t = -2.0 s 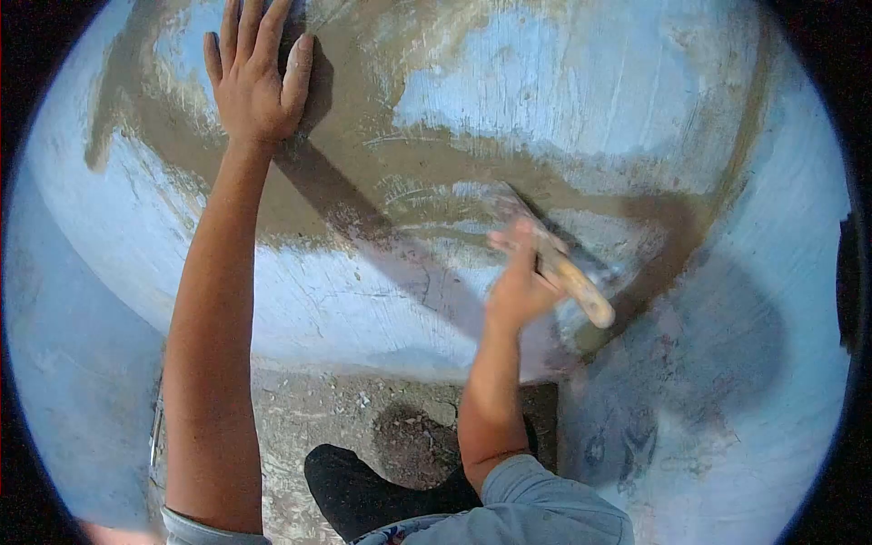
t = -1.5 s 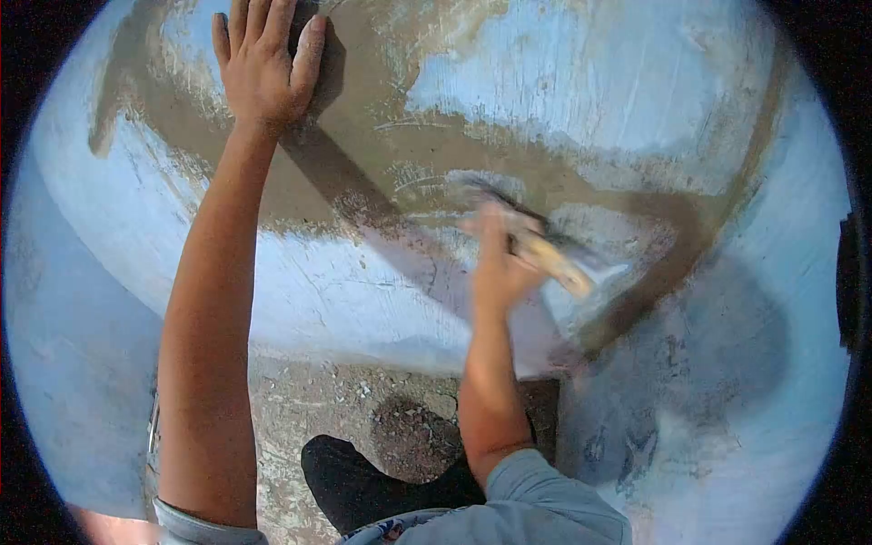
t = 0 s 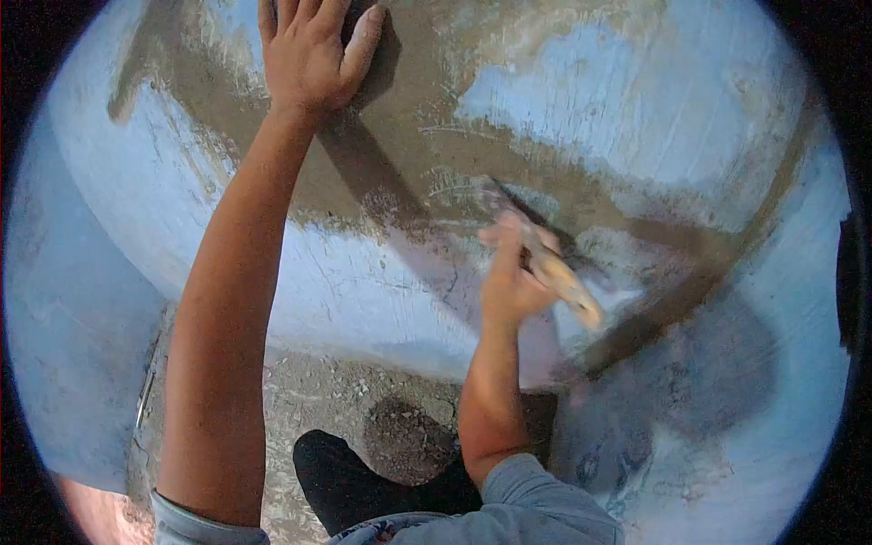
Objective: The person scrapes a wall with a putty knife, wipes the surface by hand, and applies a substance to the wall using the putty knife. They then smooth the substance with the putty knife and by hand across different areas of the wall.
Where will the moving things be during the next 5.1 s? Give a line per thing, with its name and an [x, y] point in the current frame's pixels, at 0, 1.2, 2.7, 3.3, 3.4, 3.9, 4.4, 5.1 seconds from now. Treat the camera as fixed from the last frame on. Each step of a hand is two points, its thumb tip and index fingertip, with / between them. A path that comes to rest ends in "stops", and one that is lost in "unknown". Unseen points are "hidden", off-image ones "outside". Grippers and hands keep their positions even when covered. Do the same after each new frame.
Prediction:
putty knife with wooden handle: [546, 259] [550, 258] [583, 230] [522, 218] [562, 203] [535, 211] [461, 427] [485, 474]
right hand: [510, 217]/[512, 214] [513, 225]/[510, 225] [509, 216]/[509, 214] [478, 227]/[484, 224] [501, 202]/[506, 205] [503, 224]/[516, 222] [453, 423]/[446, 406] [480, 461]/[488, 441]

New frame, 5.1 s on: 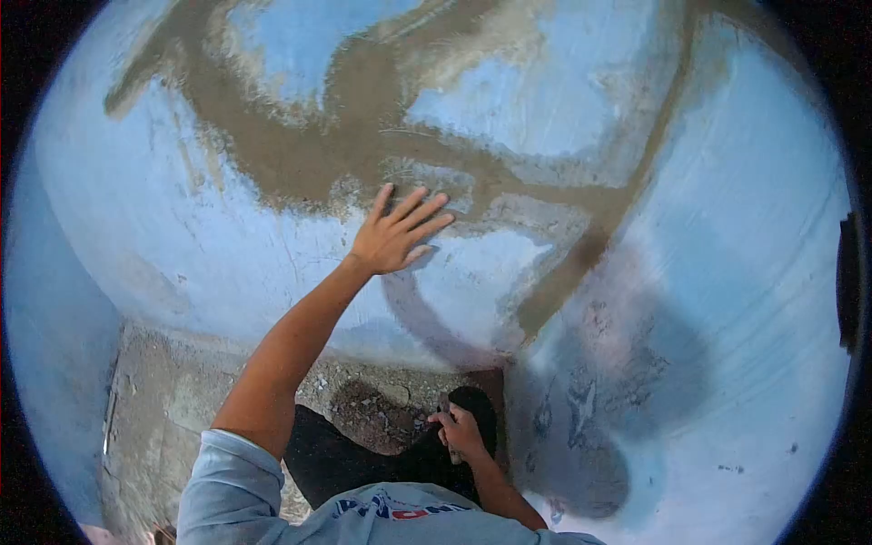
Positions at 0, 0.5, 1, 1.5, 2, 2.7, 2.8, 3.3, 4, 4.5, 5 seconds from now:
putty knife with wooden handle: [448, 428] [438, 394] [464, 211] [377, 276] [421, 249] [364, 257] [422, 249] [424, 247] [319, 279] [360, 269] [456, 258]
left hand: [432, 250]/[451, 219] [411, 297]/[425, 259] [343, 118]/[342, 78] [338, 124]/[336, 79] [338, 125]/[336, 79] [339, 132]/[335, 83] [340, 132]/[334, 82] unknown
right hand: [441, 413]/[445, 398] [440, 384]/[442, 366] [460, 209]/[468, 186] [383, 235]/[393, 233] [416, 207]/[419, 214] [360, 219]/[364, 221] [416, 208]/[421, 216] [411, 209]/[412, 213] [314, 253]/[317, 251] [361, 239]/[366, 237] [451, 219]/[454, 221]

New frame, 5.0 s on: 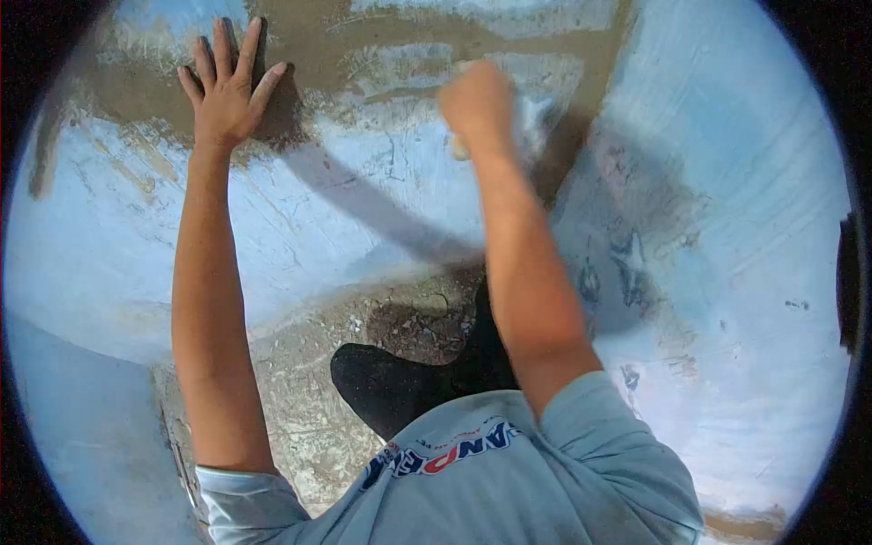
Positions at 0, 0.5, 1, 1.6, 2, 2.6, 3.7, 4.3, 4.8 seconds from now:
putty knife with wooden handle: [461, 131] [397, 240] [476, 315] [563, 159] [537, 54] [513, 39] [465, 30] [468, 42] [446, 28]
right hand: [440, 92]/[444, 94] [372, 211]/[362, 204] [475, 329]/[464, 312] [535, 151]/[528, 146] [502, 35]/[502, 38] [467, 20]/[464, 23] [417, 16]/[412, 15] [422, 23]/[414, 28] [398, 18]/[392, 27]

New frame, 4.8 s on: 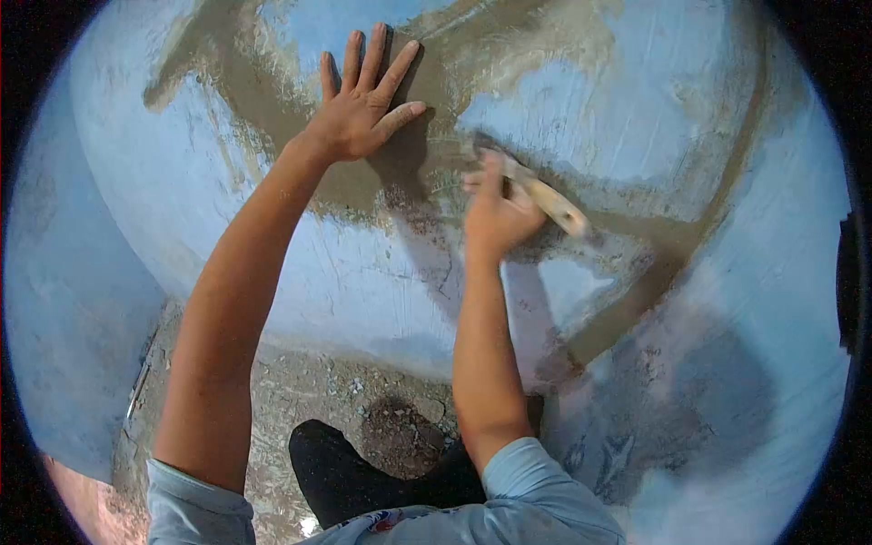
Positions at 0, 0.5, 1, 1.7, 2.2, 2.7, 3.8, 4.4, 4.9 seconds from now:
putty knife with wooden handle: [531, 185] [534, 187] [489, 173] [547, 189] [546, 185] [499, 186] [531, 198] [584, 212] [584, 179]
right hand: [491, 158]/[484, 164] [497, 152]/[494, 152] [464, 153]/[463, 153] [504, 159]/[492, 167] [496, 166]/[493, 172] [458, 167]/[460, 172] [489, 175]/[489, 178] [538, 184]/[527, 191] [534, 170]/[533, 178]

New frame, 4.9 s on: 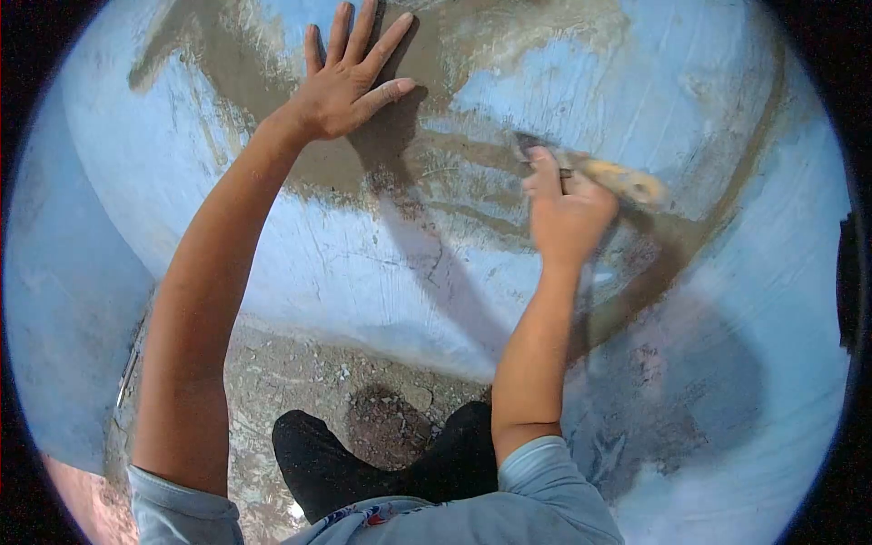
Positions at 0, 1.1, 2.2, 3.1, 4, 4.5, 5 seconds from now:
putty knife with wooden handle: [590, 168] [548, 191] [583, 181] [536, 106] [588, 135] [564, 132] [619, 149]
right hand: [536, 155]/[535, 163] [505, 165]/[497, 167] [545, 176]/[547, 179] [517, 137]/[533, 147] [536, 150]/[556, 159] [532, 150]/[548, 160] [579, 148]/[586, 149]

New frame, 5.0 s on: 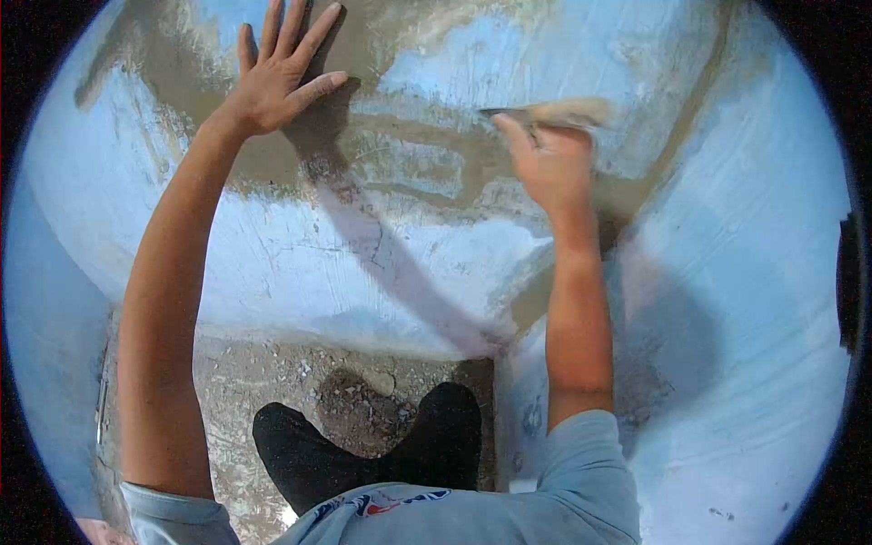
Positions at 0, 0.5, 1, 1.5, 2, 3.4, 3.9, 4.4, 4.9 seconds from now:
putty knife with wooden handle: [545, 113] [530, 111] [556, 125] [580, 127] [540, 127] [561, 180] [566, 179] [513, 168] [493, 169]
right hand: [504, 116]/[513, 116] [491, 130]/[503, 133] [516, 131]/[525, 133] [524, 133]/[533, 133] [505, 142]/[516, 151] [519, 157]/[507, 164] [507, 149]/[494, 165] [465, 147]/[454, 167] [443, 144]/[441, 146]

